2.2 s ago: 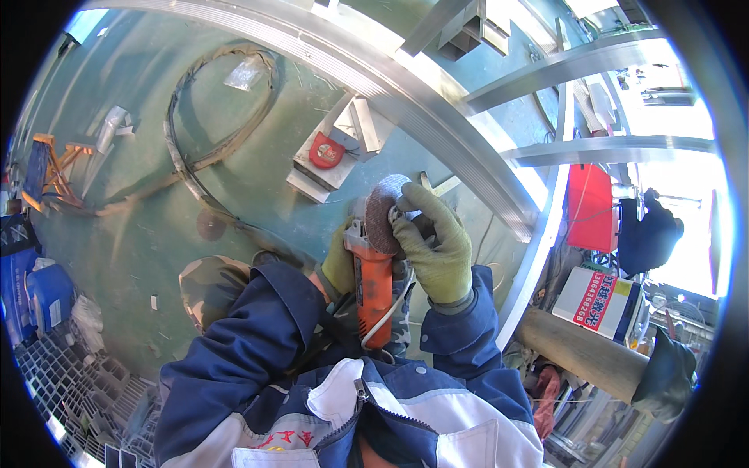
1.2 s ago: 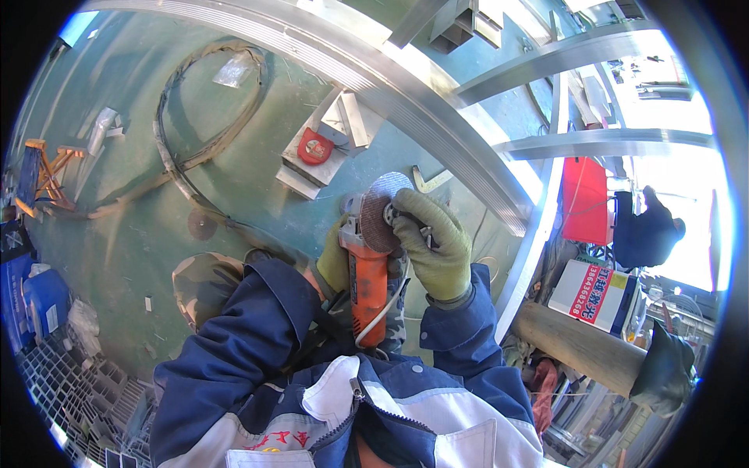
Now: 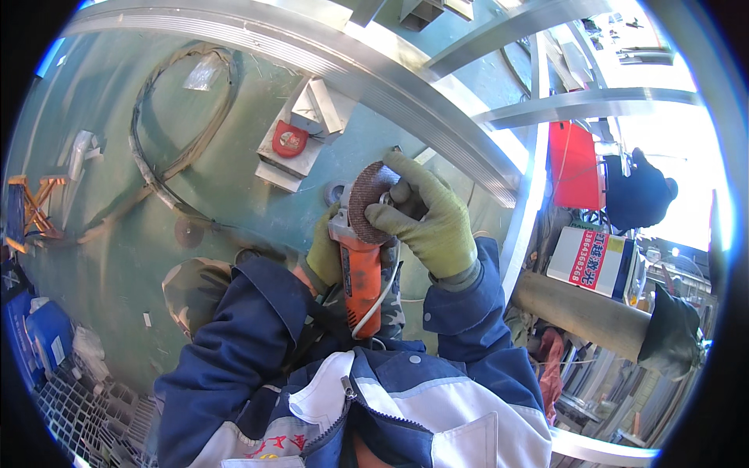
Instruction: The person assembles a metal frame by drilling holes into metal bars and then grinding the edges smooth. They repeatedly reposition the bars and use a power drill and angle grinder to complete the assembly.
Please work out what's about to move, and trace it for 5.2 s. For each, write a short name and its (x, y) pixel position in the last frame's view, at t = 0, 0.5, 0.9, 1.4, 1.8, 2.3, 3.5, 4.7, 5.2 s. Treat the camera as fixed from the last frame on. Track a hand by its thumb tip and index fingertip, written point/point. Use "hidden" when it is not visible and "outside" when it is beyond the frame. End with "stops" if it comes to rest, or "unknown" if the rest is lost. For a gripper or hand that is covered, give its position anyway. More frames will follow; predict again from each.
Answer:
orange angle grinder with abrasive disc: (360, 252) (361, 249) (363, 249) (362, 250) (364, 247) (363, 248) (370, 251) (381, 262) (369, 265)
left hand: (331, 199)/(381, 204) (333, 200)/(378, 201) (347, 204)/(379, 200) (330, 200)/(371, 205) (337, 199)/(375, 206) (336, 196)/(376, 211) (348, 196)/(387, 205) (363, 215)/(391, 218) (350, 218)/(382, 227)
right hand: (374, 217)/(388, 163) (388, 215)/(399, 166) (386, 208)/(397, 168) (374, 184)/(405, 154) (401, 196)/(416, 156) (393, 189)/(412, 160) (423, 202)/(426, 173) (417, 223)/(421, 197) (417, 205)/(418, 182)

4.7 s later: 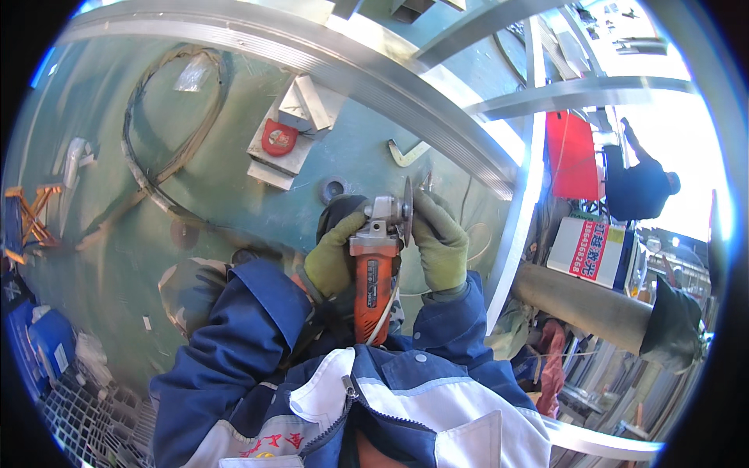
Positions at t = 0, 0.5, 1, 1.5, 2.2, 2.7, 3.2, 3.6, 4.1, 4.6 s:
orange angle grinder with abrasive disc: (374, 260) (362, 263) (363, 266) (363, 270) (372, 292) (449, 341) (588, 393) (599, 353) (593, 247) (586, 211)
left hand: (355, 212)/(384, 214) (341, 216)/(375, 223) (346, 224)/(376, 225) (344, 224)/(372, 223) (345, 229)/(374, 232) (454, 367)/(420, 340) outside/(522, 440) (576, 432)/(555, 412) (598, 326)/(590, 317) (604, 287)/(596, 276)
right hand: (410, 218)/(413, 192) (409, 200)/(410, 177) (403, 226)/(402, 184) (380, 244)/(405, 183) (388, 284)/(419, 258) (430, 412)/(446, 345) (610, 370)/(579, 359) (624, 320)/(591, 319) (607, 225)/(576, 227) (595, 202)/(576, 201)

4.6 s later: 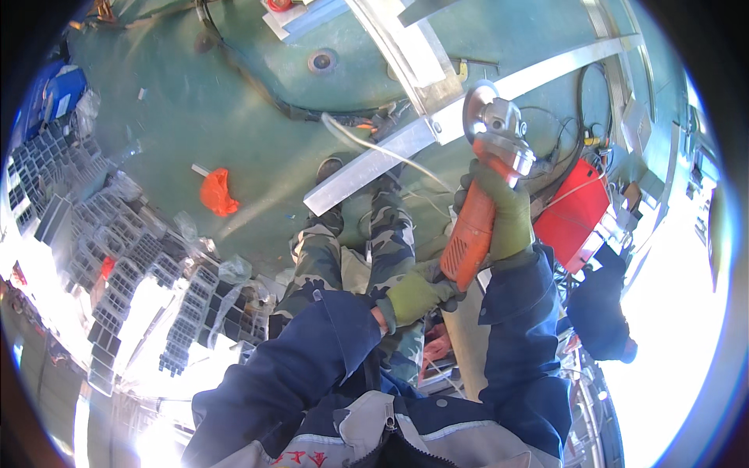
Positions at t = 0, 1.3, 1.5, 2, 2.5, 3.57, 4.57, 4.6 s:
orange angle grinder with abrasive disc: (483, 190) (476, 121) (477, 121) (478, 124) (479, 124) (492, 119) stops
right hand: (482, 168)/(473, 164) (439, 112)/(446, 98) (439, 112)/(447, 96) (441, 112)/(445, 96) (437, 111)/(446, 94) (450, 106)/(459, 91) (453, 106)/(453, 83) (454, 106)/(455, 84)

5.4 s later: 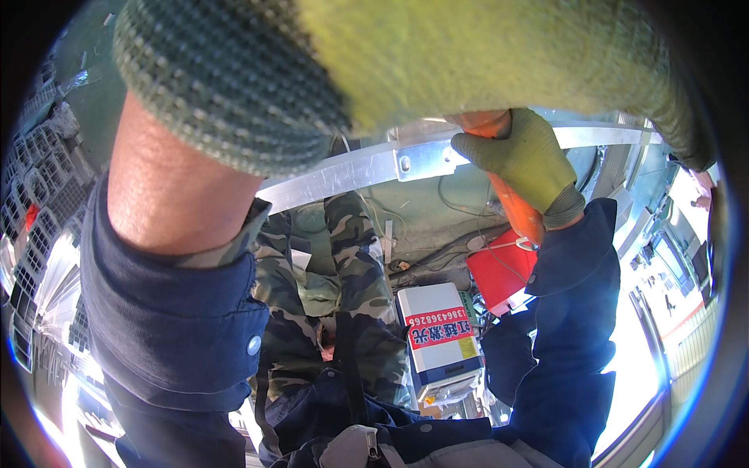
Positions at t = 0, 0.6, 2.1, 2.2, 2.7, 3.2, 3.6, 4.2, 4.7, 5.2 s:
orange angle grinder with abrasive disc: (503, 179) (502, 177) (511, 194) (515, 195) (529, 192) (522, 197) (531, 193) (473, 219) (480, 278) (482, 238)
right hand: (460, 144)/(465, 107) (459, 143)/(463, 105) (455, 142)/(459, 91) (458, 142)/(462, 92) (477, 142)/(487, 108) (467, 146)/(473, 105) (476, 145)/(481, 105) (452, 254)/(466, 208) (472, 285)/(465, 257) (511, 224)/(455, 200)

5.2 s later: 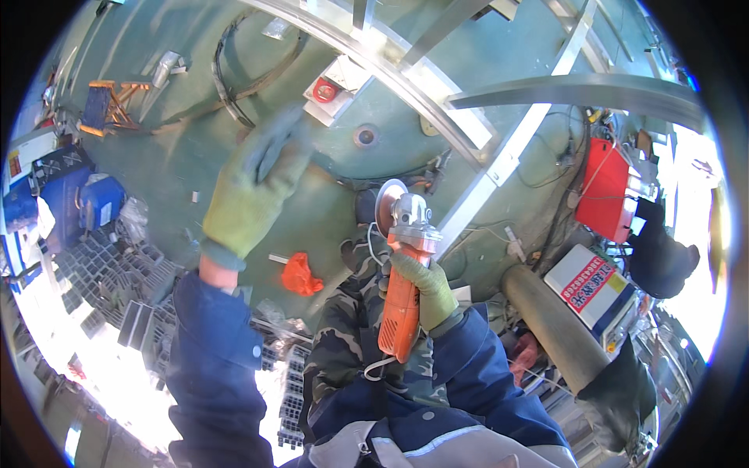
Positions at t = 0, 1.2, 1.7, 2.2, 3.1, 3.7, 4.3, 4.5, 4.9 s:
orange angle grinder with abrasive disc: (406, 267) (352, 192) (346, 179) (362, 176) (362, 183) (362, 183) (359, 183) (364, 187) (367, 170)
left hand: (307, 148)/(302, 114) (412, 73)/(412, 70) (415, 73)/(408, 70) (414, 59)/(407, 66) (414, 57)/(415, 60) (416, 52)/(408, 58) (411, 59)/(419, 49) (373, 76)/(387, 48) (292, 184)/(315, 168)
right hand: (400, 258)/(393, 254) (357, 191)/(349, 176) (346, 177)/(349, 166) (352, 177)/(359, 161) (354, 180)/(363, 172) (360, 181)/(360, 172) (358, 191)/(369, 171) (364, 194)/(373, 176) (373, 175)/(378, 160)

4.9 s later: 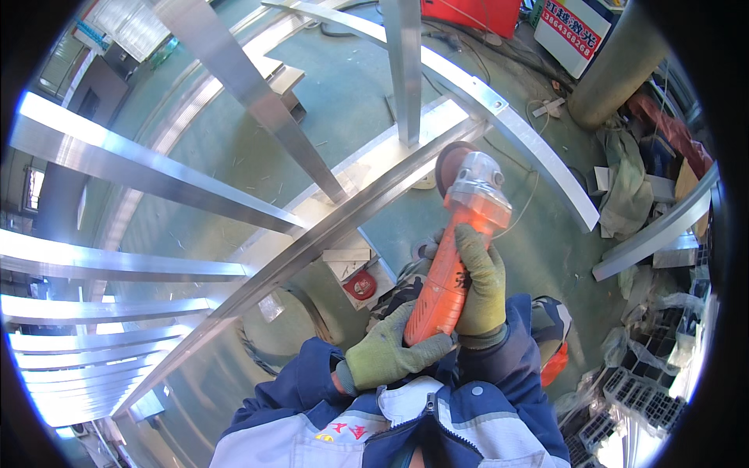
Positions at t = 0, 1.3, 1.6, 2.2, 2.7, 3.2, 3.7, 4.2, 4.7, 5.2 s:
orange angle grinder with abrasive disc: (459, 243) (361, 213) (358, 212) (361, 211) (364, 211) (366, 213) (369, 218) (373, 223) (371, 220) (371, 215)
left hand: (448, 343)/(439, 312) (323, 274)/(349, 281) (313, 270)/(346, 289) (317, 263)/(353, 301) (323, 266)/(361, 288) (327, 268)/(364, 290) (332, 281)/(363, 291) (330, 289)/(364, 297) (334, 283)/(366, 300) (341, 273)/(368, 288)
right hand: (468, 233)/(450, 229) (359, 167)/(344, 184) (355, 165)/(338, 180) (361, 155)/(342, 174) (363, 155)/(344, 173) (364, 155)/(346, 174) (371, 161)/(350, 177) (374, 166)/(355, 181) (371, 163)/(350, 175) (370, 158)/(347, 172)

